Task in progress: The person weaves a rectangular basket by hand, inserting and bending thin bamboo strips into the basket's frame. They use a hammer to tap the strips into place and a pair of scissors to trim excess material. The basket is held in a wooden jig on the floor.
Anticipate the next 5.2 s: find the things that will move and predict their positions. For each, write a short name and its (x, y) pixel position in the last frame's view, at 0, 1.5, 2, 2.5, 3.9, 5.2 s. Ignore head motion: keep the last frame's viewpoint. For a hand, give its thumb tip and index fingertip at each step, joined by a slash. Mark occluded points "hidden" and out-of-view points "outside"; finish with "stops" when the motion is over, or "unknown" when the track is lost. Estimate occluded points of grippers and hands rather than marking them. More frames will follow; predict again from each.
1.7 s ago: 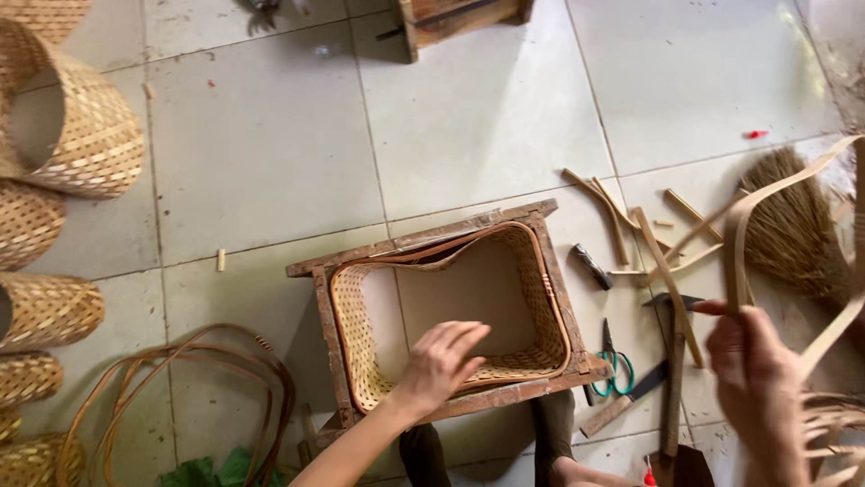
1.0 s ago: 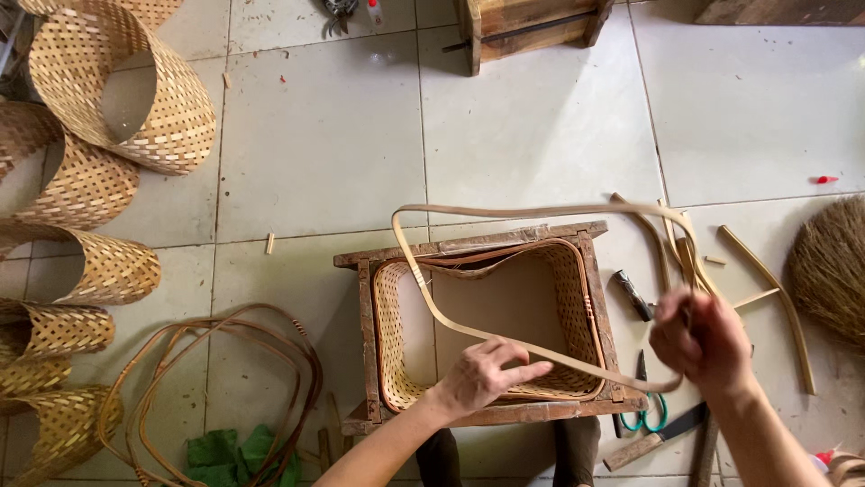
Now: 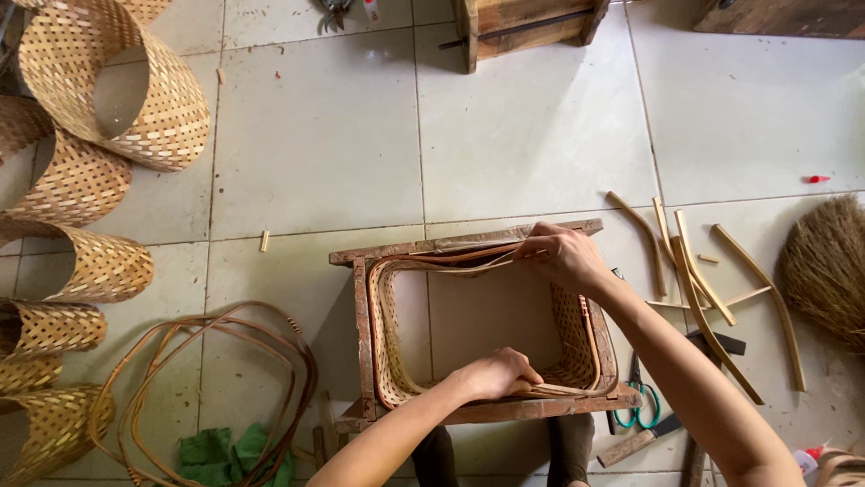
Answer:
pale bamboo hoop: (484, 329) (477, 343) (472, 339) (471, 338) (472, 348) hidden
left hand: (528, 388)/(536, 382) (464, 323)/(461, 308) (437, 301)/(443, 286) (451, 288)/(443, 293) (447, 412)/(474, 411) (483, 456)/(489, 415)
right hand: (522, 262)/(517, 255) (564, 286)/(549, 263) (560, 329)/(545, 291) (541, 335)/(532, 302) (487, 414)/(481, 412) (513, 450)/(500, 413)

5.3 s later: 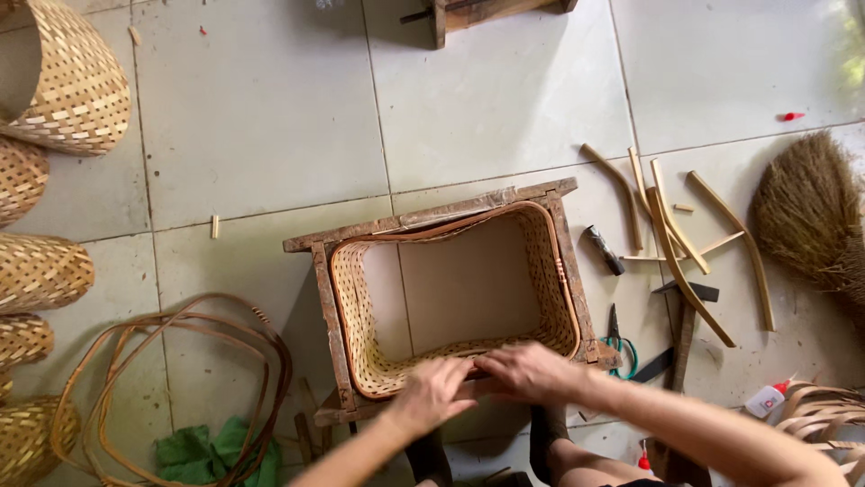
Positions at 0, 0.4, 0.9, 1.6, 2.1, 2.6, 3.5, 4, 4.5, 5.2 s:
wooden jig frame: (453, 300) (453, 300) (453, 300) (453, 300) (431, 271) (444, 308) (450, 343) (450, 315) stops
rectangular woven basket: (453, 300) (453, 300) (453, 300) (453, 300) (431, 268) (447, 311) (451, 341) (451, 313) stops
pale bamboo hoop: hidden hidden hidden hidden hidden hidden outside (473, 288) (454, 274) (449, 280)
left hand: (470, 398)/(469, 359) (424, 236)/(429, 205) (457, 237)/(423, 215) (470, 412)/(479, 359) (388, 356)/(401, 323) (461, 415)/(465, 385) (481, 434)/(474, 395) (386, 391)/(386, 373) (386, 400)/(378, 390) (392, 416)/(379, 391)
right hand: (497, 391)/(479, 355) (463, 226)/(447, 204) (549, 388)/(540, 356) (586, 237)/(580, 204) (575, 214)/(566, 189) (689, 399)/(700, 374) outside (464, 398)/(430, 382) (431, 376)/(418, 375) (441, 381)/(425, 378)

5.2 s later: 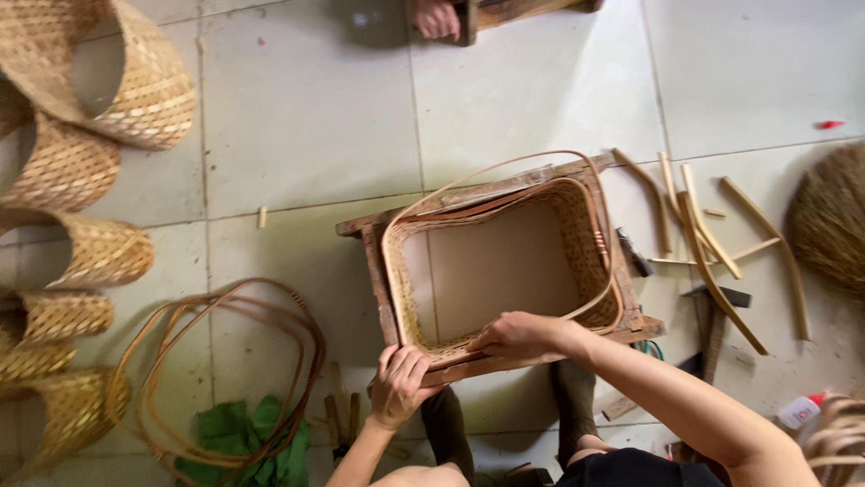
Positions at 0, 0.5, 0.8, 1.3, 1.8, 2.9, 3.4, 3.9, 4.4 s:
pale bamboo hoop: (497, 257) (489, 256) (489, 264) (490, 264) (497, 274) (500, 270) (501, 271) (503, 280) (510, 286)
right hand: (489, 352)/(472, 349) (606, 198)/(602, 202) (604, 210)/(599, 214) (601, 218)/(598, 216) (616, 340)/(590, 301) (532, 349)/(530, 344) (621, 357)/(597, 316) (623, 358)/(602, 334) (622, 379)/(608, 350)

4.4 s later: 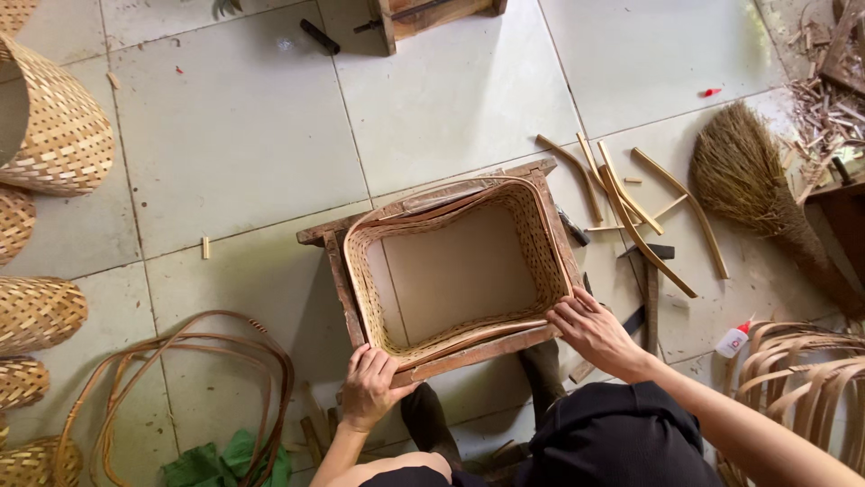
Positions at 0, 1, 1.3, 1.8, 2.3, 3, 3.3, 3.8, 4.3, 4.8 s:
pale bamboo hoop: (457, 271) (461, 266) (462, 268) (461, 267) (455, 274) (448, 278) stops
left hand: (416, 384)/(395, 363) (359, 287)/(343, 291) (359, 283)/(336, 285) (359, 279)/(332, 285) (430, 235)/(444, 201) (441, 228)/(446, 215) (450, 245)/(444, 244) (448, 243)/(439, 242) (446, 241)/(438, 240) (447, 238)/(439, 235)
right hand: (566, 336)/(550, 313) (459, 219)/(445, 209) (461, 227)/(449, 218) (459, 227)/(444, 218) (457, 232)/(444, 215) (561, 254)/(556, 244) (553, 252)/(553, 245) (545, 247)/(549, 243) (541, 220)/(525, 178) (537, 225)/(528, 182)

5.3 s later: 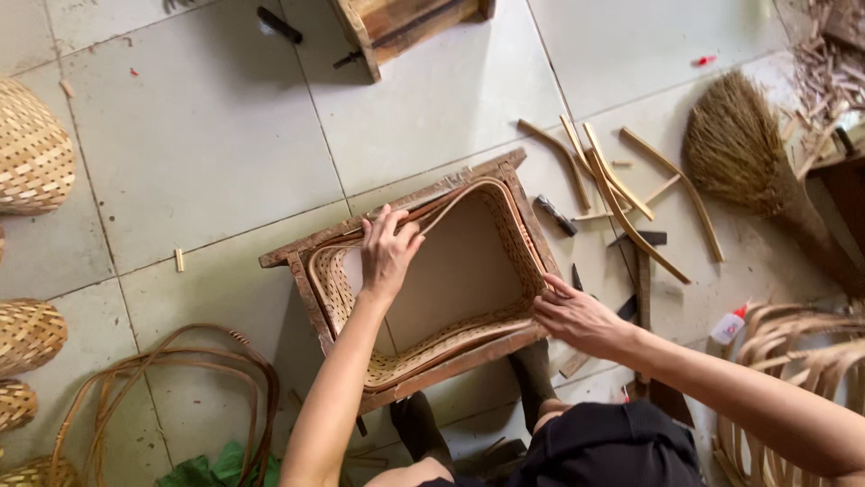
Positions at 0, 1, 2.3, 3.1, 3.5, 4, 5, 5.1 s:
left hand: (421, 237)/(412, 225) (439, 219)/(401, 187) (443, 210)/(408, 196) (469, 330)/(469, 323) (439, 333)/(441, 320) (360, 370)/(357, 368) (468, 351)/(448, 300) (478, 366)/(467, 313)
right hand: (549, 332)/(538, 306) (419, 346)/(429, 335) (421, 347)/(437, 332) (545, 305)/(549, 301) (539, 321)/(533, 308) (453, 340)/(436, 323) (396, 248)/(379, 237) (360, 293)/(361, 287)

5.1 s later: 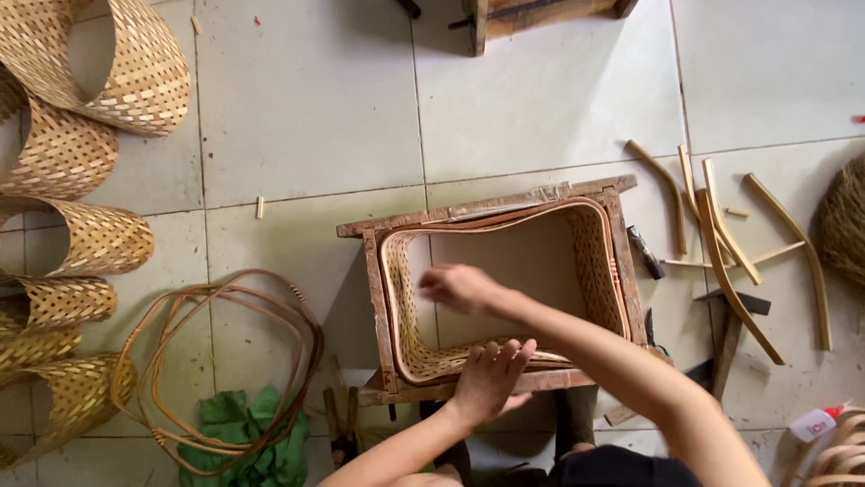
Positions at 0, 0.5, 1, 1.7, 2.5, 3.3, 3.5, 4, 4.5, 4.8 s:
wooden jig frame: (501, 292) (501, 292) (501, 292) (465, 245) (466, 274) (481, 343) (480, 344) (474, 348) stops
rectangular woven basket: (501, 291) (501, 291) (501, 291) (466, 243) (468, 272) (483, 340) (480, 344) stops
pale bamboo hoop: (501, 292) (504, 291) (505, 292) (457, 241) (460, 264) (481, 334) (477, 340) stops
long curved bamboo stick: (722, 281) (722, 281) (722, 281) (721, 256) (723, 288) (715, 268) (782, 327) stops
wooden-handled knife: (662, 395) (662, 395) (662, 395) (662, 395) (662, 395) (662, 395) (662, 395) (660, 411) outside outside
left hand: (524, 401)/(528, 345) (514, 368)/(525, 350) (526, 384)/(528, 350) (438, 339)/(460, 301) (492, 385)/(498, 373) (580, 396)/(576, 372) (589, 378)/(588, 357) (575, 386)/(571, 366) (600, 375)/(578, 337) (608, 382)/(580, 344)
right hand: (422, 294)/(424, 287) (390, 300)/(401, 301) (387, 300)/(404, 300) (698, 276)/(693, 271) (777, 386)/(785, 375) (666, 302)/(666, 293) (695, 337)/(706, 320) (679, 396)/(717, 401) outside (589, 461)/(601, 465)

